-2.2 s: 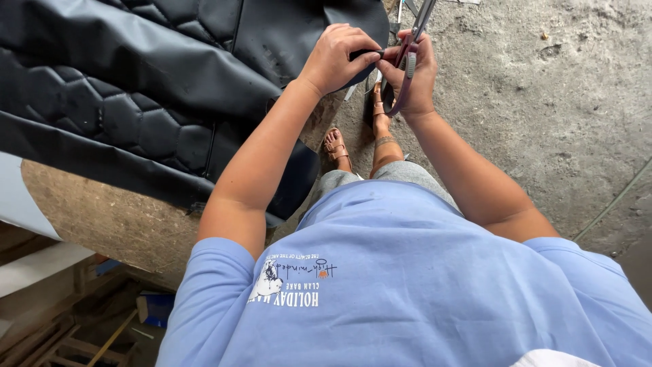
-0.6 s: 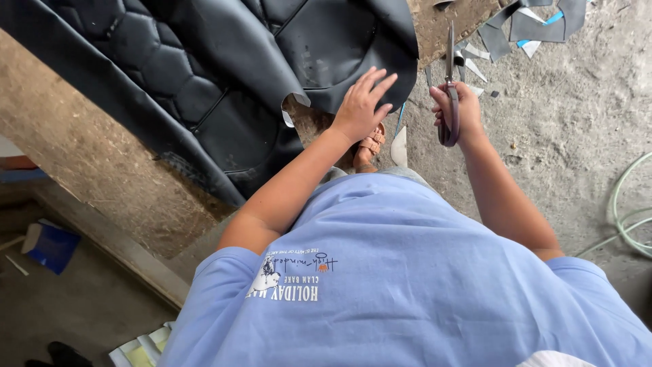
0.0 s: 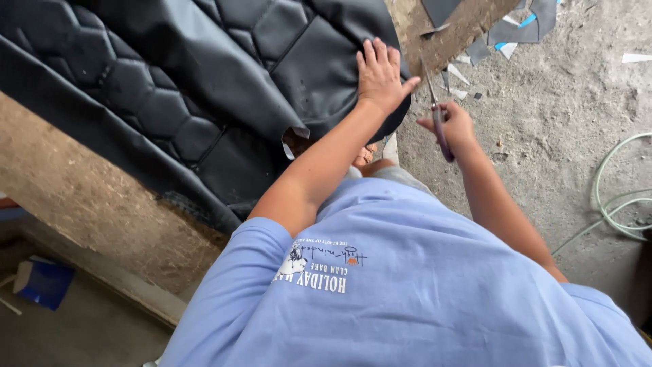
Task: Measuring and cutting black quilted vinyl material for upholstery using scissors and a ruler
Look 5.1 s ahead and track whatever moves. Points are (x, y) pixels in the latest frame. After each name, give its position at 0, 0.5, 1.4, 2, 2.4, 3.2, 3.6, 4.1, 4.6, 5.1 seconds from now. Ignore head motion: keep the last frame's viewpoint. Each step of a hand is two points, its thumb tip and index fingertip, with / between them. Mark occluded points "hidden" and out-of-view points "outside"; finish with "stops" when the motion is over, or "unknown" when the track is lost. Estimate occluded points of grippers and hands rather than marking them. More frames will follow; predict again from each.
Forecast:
black quilted vinyl seat cover: (199, 61) (203, 53) (220, 66) (220, 71) (223, 71) (230, 76) (234, 79) (235, 78) (237, 82) (244, 89)
purple-handled scissors: (436, 110) (431, 84) (423, 46) (425, 50) (427, 47) (416, 19) outside outside outside outside
left hand: (420, 73)/(392, 38) (402, 69)/(396, 57) (410, 61)/(407, 59) (411, 63)/(407, 61) (409, 62)/(406, 62) (410, 73)/(411, 63) (412, 73)/(409, 69) (412, 72)/(410, 68) (413, 69)/(410, 68) (413, 68)/(410, 63)
right hand: (418, 117)/(433, 109) (417, 83)/(420, 88) (411, 49)/(419, 57) (413, 51)/(419, 62) (413, 49)/(421, 59) (401, 21)/(406, 29) (390, 2)/(408, 10) outside outside outside

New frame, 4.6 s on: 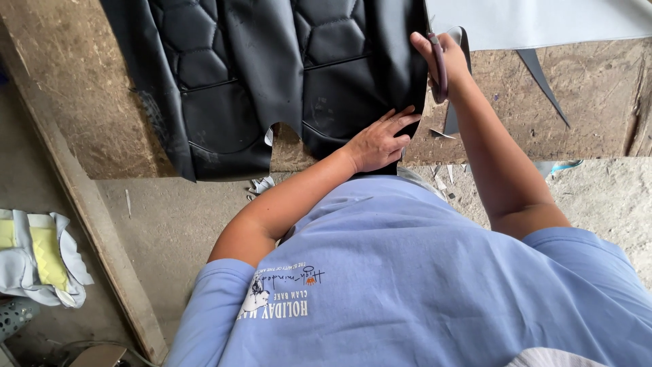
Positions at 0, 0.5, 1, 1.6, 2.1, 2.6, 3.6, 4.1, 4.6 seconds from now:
black quilted vinyl seat cover: (265, 51) (268, 59) (308, 83) (351, 108) (300, 163) (300, 161) (302, 102) (303, 74) (285, 92)
purple-handled scissors: (434, 46) (435, 28) (425, 81) (415, 133) (296, 243) (300, 243) (502, 152) (536, 87) (533, 105)
left hand: (404, 147)/(402, 144) (405, 145)/(405, 140) (307, 139)/(308, 138) (255, 168)/(263, 172) (251, 164)/(249, 167) (243, 168)/(245, 167) unknown
right hand: (410, 36)/(430, 52) (419, 6)/(424, 29) unknown

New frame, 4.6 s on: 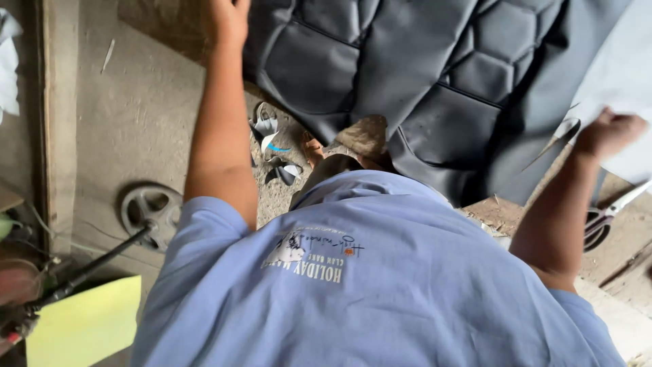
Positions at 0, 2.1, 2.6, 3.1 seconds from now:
black quilted vinyl seat cover: (413, 66) (407, 79) (419, 78) (445, 63)
left hand: outside (275, 124)/(267, 124) (275, 121)/(274, 112) (242, 38)/(233, 23)

